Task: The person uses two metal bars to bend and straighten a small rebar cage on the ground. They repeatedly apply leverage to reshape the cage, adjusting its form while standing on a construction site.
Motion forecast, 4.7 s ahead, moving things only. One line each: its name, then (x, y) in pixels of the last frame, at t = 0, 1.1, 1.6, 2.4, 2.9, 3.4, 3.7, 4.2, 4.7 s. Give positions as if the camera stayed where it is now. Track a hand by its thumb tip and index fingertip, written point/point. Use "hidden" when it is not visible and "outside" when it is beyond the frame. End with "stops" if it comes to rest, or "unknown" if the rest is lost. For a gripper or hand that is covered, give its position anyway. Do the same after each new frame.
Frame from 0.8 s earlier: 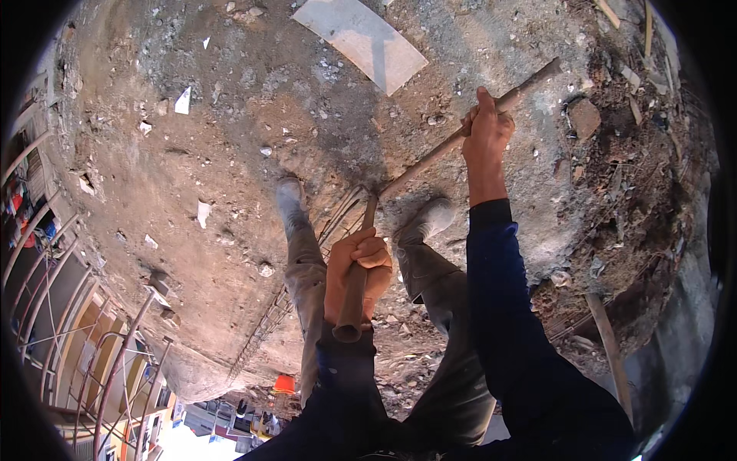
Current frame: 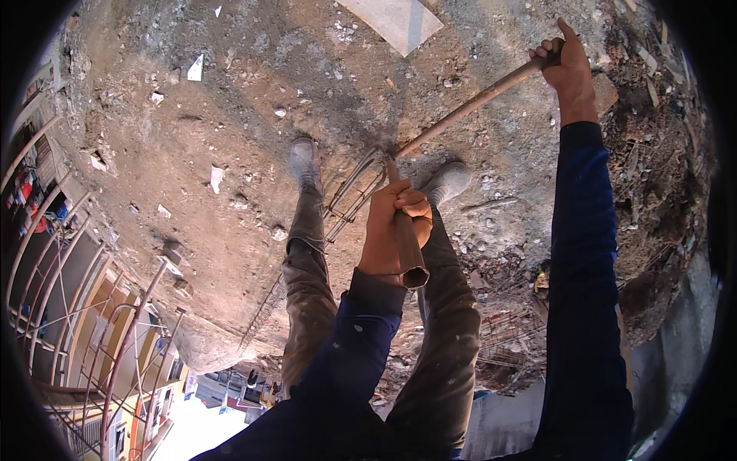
short rusty metal pipe: (402, 217) (412, 207) (424, 209) (415, 220) (405, 220) (391, 224) (399, 216) (387, 227) (362, 219)
long rusty metal pipe: (481, 100) (450, 174) (451, 175) (448, 163) (425, 180) (400, 256) (410, 246) (434, 234) (416, 249)
left hand: (409, 178)/(402, 186) (410, 193)/(402, 194) (425, 186)/(420, 188) (408, 192)/(417, 206) (404, 191)/(406, 211) (387, 194)/(387, 205) (397, 191)/(398, 203) (387, 199)/(387, 210) (368, 192)/(365, 201)
right hand: (561, 24)/(557, 41) (523, 114)/(512, 143) (604, 158)/(531, 166) (505, 162)/(517, 208) (468, 190)/(491, 222) (410, 284)/(416, 309) (432, 273)/(439, 309) (460, 301)/(473, 319) (420, 308)/(430, 325)

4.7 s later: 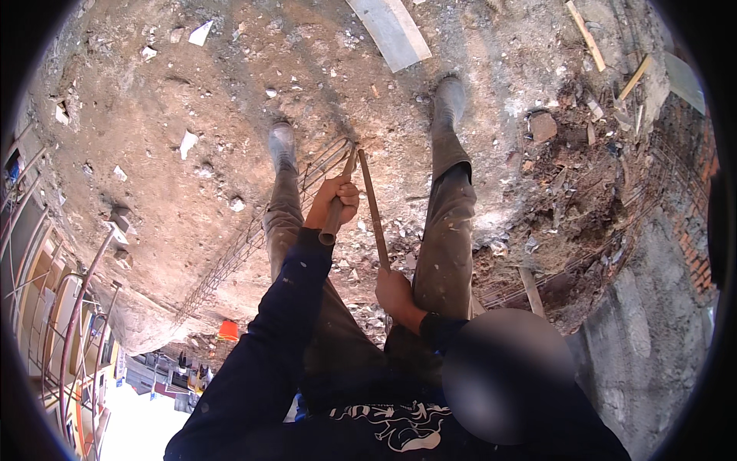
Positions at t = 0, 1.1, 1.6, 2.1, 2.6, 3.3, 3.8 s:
short rusty metal pipe: (340, 196) (334, 186) (321, 197) (308, 205) (314, 204) (326, 219) (276, 278)
long rusty metal pipe: (377, 225) (372, 232) (347, 235) (334, 229) (349, 235) (400, 282) (382, 302)
left hand: (348, 175)/(344, 182) (342, 163)/(340, 167) (338, 177)/(334, 179) (328, 184)/(320, 190) (326, 182)/(321, 188) (333, 221)/(332, 227) (289, 275)/(285, 287)
right hand: (379, 270)/(384, 287) (371, 282)/(379, 291) (331, 288)/(337, 295) (311, 285)/(315, 291) (334, 280)/(339, 287) (384, 322)/(376, 336) (373, 323)/(372, 339)

